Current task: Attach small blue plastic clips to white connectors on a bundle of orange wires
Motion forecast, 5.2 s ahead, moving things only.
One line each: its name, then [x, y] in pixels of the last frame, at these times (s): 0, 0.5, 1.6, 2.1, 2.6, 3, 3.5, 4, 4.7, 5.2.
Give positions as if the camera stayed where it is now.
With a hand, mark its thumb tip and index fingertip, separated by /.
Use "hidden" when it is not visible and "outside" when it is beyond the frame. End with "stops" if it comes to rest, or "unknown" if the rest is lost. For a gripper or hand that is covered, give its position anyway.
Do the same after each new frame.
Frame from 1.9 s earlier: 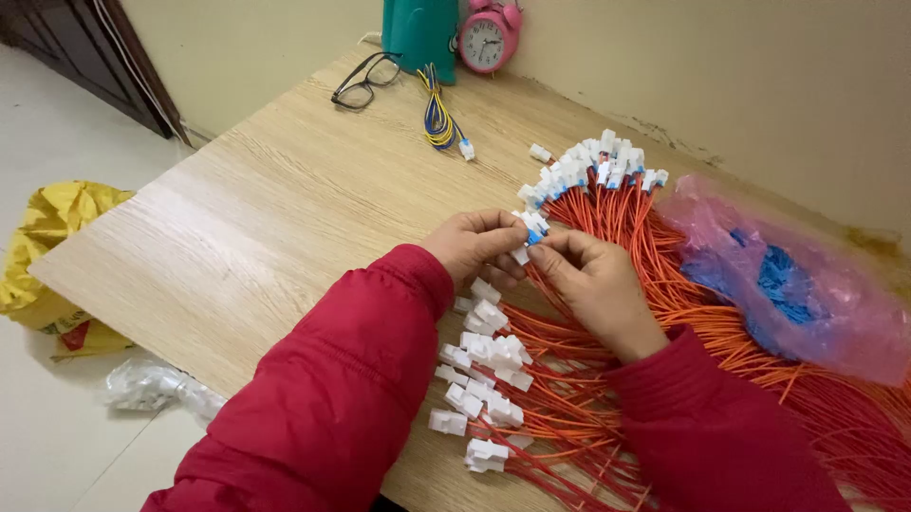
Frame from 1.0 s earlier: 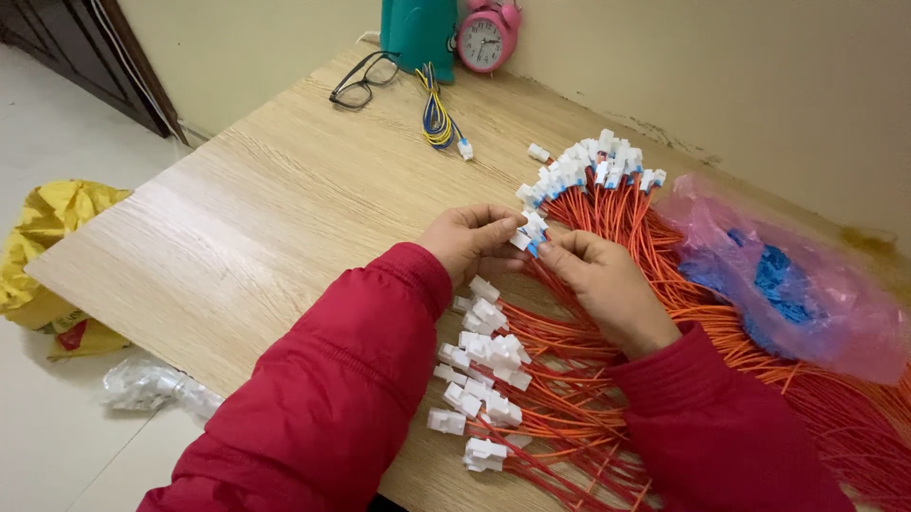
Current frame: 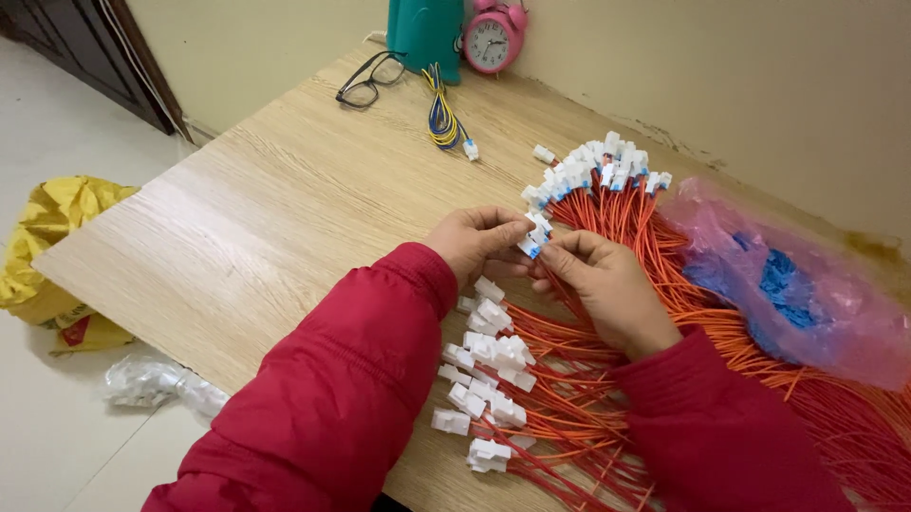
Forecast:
white connector with orange wires: [490, 289] [490, 289] [490, 289] [491, 284] [525, 247] [524, 242] [522, 241] stops
small blue plastic clip: hidden hidden hidden hidden hidden hidden hidden hidden [820, 266] [804, 223]
left hand: [527, 226]/[529, 224] [527, 229]/[530, 227] [520, 223]/[522, 217] [516, 222]/[517, 206] [530, 222]/[543, 211] [521, 219]/[528, 226] [520, 221]/[522, 229] stops
right hand: [542, 245]/[542, 250] [539, 254]/[538, 260] [535, 263]/[539, 239] [525, 316]/[520, 312] [557, 262]/[548, 277] [760, 203]/[761, 211] [757, 284]/[764, 283] [766, 284]/[766, 299] [823, 255]/[833, 269] [816, 228]/[807, 210]

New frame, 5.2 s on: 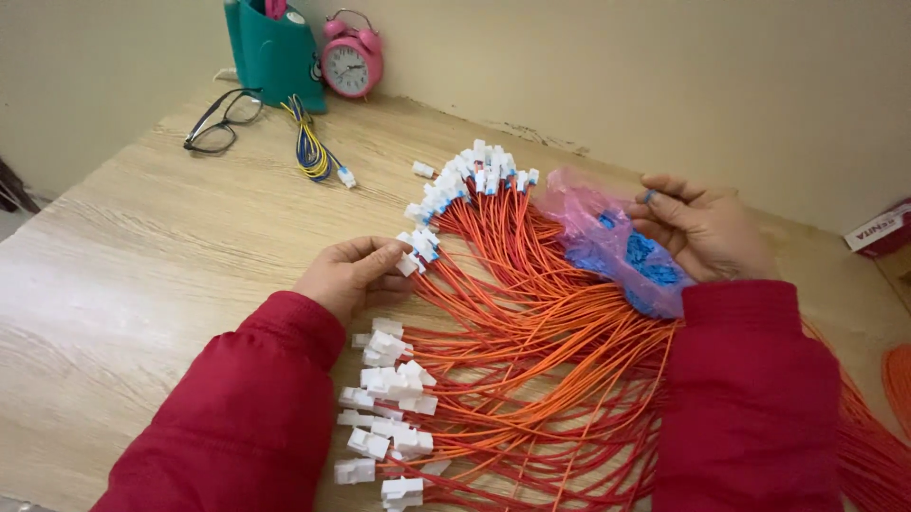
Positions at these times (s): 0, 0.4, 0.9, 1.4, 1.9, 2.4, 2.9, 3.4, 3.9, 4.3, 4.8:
white connector with orange wires: [407, 265] [415, 263] [415, 259] [412, 259] [416, 262] [418, 261] [416, 257] stops
small blue plastic clip: [645, 196] [448, 248] [420, 275] [422, 269] [422, 270] [424, 269] [422, 266] [426, 264] [421, 270] [423, 267] [426, 261]
left hand: [397, 249]/[408, 251] [409, 244]/[412, 247] [409, 239]/[410, 252] [408, 238]/[408, 252] [414, 240]/[413, 253] [414, 244]/[416, 251] [410, 239]/[414, 247] [416, 248]/[417, 240] [419, 265]/[415, 243] [419, 263]/[416, 241] [403, 238]/[418, 235]
right hand: [654, 199]/[645, 184] [444, 263]/[445, 233] [414, 290]/[422, 264] [415, 283]/[424, 261] [415, 279]/[423, 258] [412, 281]/[425, 259] [415, 274]/[429, 261] [417, 276]/[431, 259] [413, 282]/[429, 261] [422, 277]/[427, 261] [429, 262]/[432, 255]

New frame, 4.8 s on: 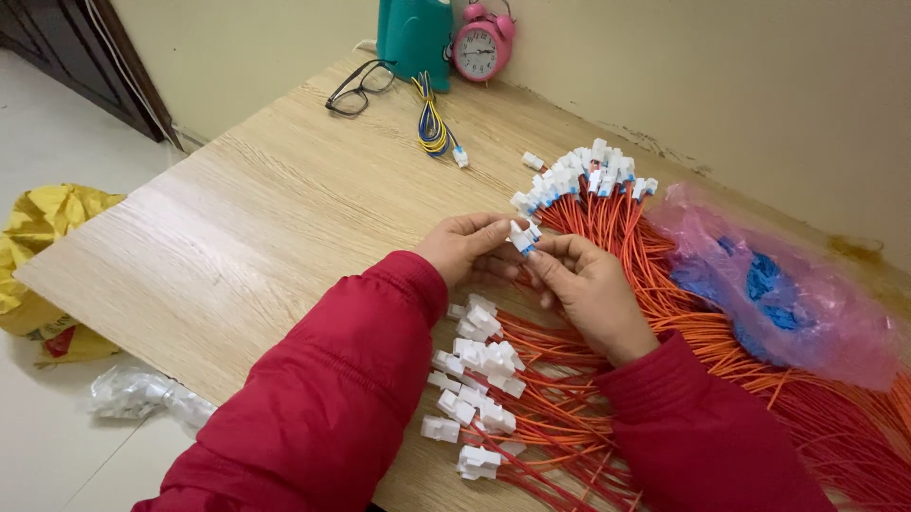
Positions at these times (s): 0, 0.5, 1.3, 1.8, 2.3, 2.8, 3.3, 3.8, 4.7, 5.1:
white connector with orange wires: hidden hidden hidden hidden [518, 251] [515, 264] [517, 256] [496, 254] [506, 258] [506, 258]
left hand: [509, 224]/[521, 224] [515, 228]/[527, 227] [512, 227]/[523, 223] [502, 224]/[504, 211] [505, 222]/[512, 212] [522, 240]/[529, 234] [516, 243]/[517, 245] [489, 247]/[500, 238] [500, 253]/[510, 245] [502, 253]/[511, 244]
right hand: [533, 252]/[534, 246] [528, 251]/[527, 238] [522, 255]/[521, 236] [512, 297]/[500, 287] [514, 330]/[516, 325] [545, 289]/[536, 288] [543, 288]/[539, 276] [820, 248]/[814, 240] [765, 286]/[756, 289] [771, 231]/[771, 219]

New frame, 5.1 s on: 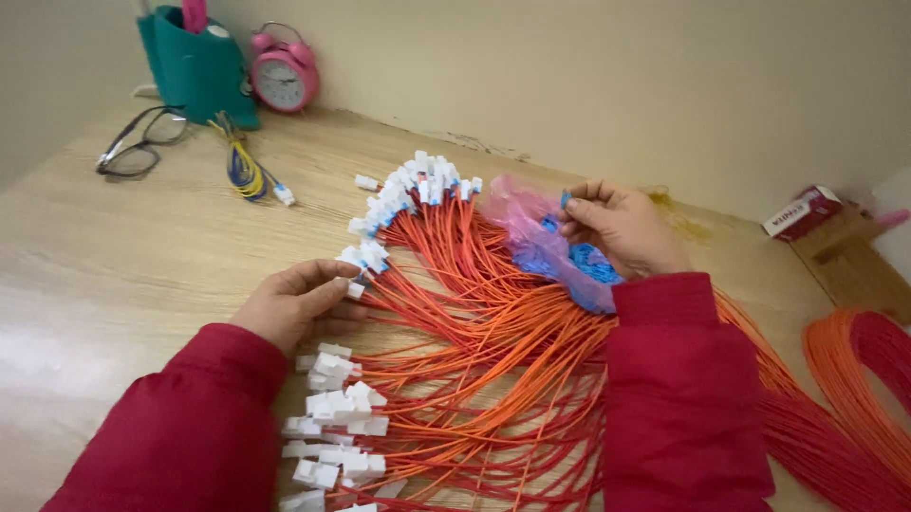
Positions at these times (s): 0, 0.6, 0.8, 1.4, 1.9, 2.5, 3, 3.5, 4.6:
small blue plastic clip: [565, 199] [491, 237] [463, 251] [371, 298] [376, 289] stops
right hand: [568, 206]/[567, 196] [378, 286]/[376, 278] [382, 278]/[369, 272] [375, 295]/[360, 286] [380, 293]/[377, 279] [376, 293]/[378, 281] [377, 290]/[381, 280] [378, 297]/[374, 279] [374, 291]/[371, 301]

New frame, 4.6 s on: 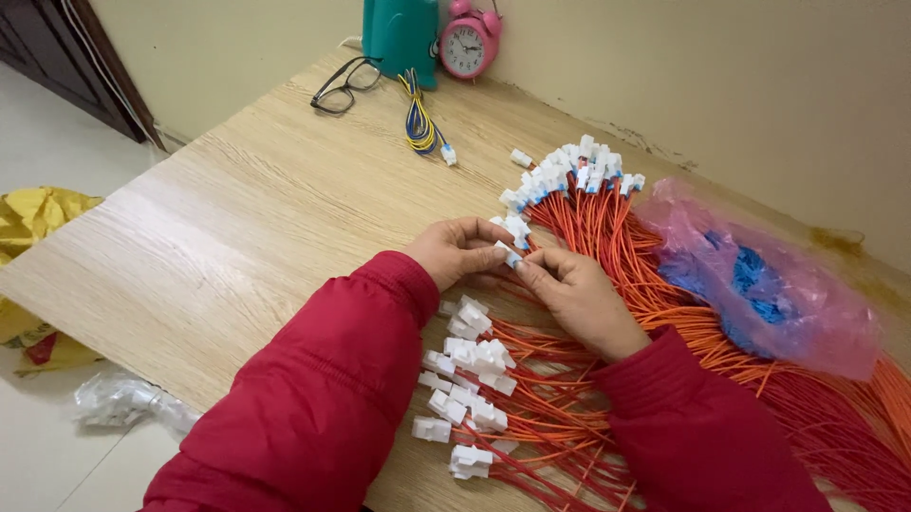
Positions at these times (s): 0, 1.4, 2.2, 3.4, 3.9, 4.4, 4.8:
white connector with orange wires: [508, 255] [510, 222] hidden hidden hidden hidden hidden
white connector with orange wires: hidden [473, 308] [512, 257] [515, 250] [502, 250] stops
right hand: [520, 261]/[512, 270] [502, 340]/[505, 324] [538, 271]/[531, 278] [530, 274]/[526, 267] unknown

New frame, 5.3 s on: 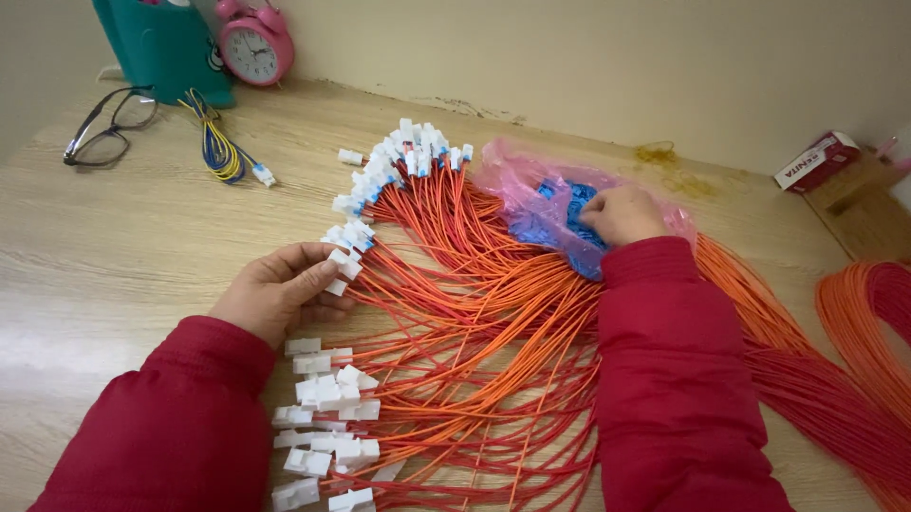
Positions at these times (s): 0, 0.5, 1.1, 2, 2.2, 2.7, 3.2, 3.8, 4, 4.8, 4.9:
white connector with orange wires: [346, 265] [347, 265] [347, 266] [356, 264] [354, 265] [349, 269] [347, 269] [347, 263] [346, 260] [375, 205] [403, 192]
small blue plastic clip: hidden [596, 198] [608, 172] [368, 283] [367, 279] [364, 280] [357, 279] [364, 269] [362, 267] [386, 216] [411, 203]
left hand: [334, 265]/[343, 255] [335, 265]/[345, 256] [336, 265]/[344, 257] [352, 260]/[357, 251] [351, 259]/[356, 252] [352, 260]/[355, 255] [349, 259]/[354, 255] [346, 257]/[350, 253] [342, 255]/[348, 251] [334, 264]/[339, 251] [334, 265]/[340, 257]
right hand: [585, 218]/[585, 215] [600, 191]/[600, 193] [613, 164]/[607, 161] [378, 293]/[364, 257] [380, 291]/[364, 254] [367, 287]/[360, 252] [358, 277]/[354, 244] [361, 281]/[363, 264] [361, 276]/[363, 261] [386, 217]/[392, 215] [410, 210]/[419, 203]

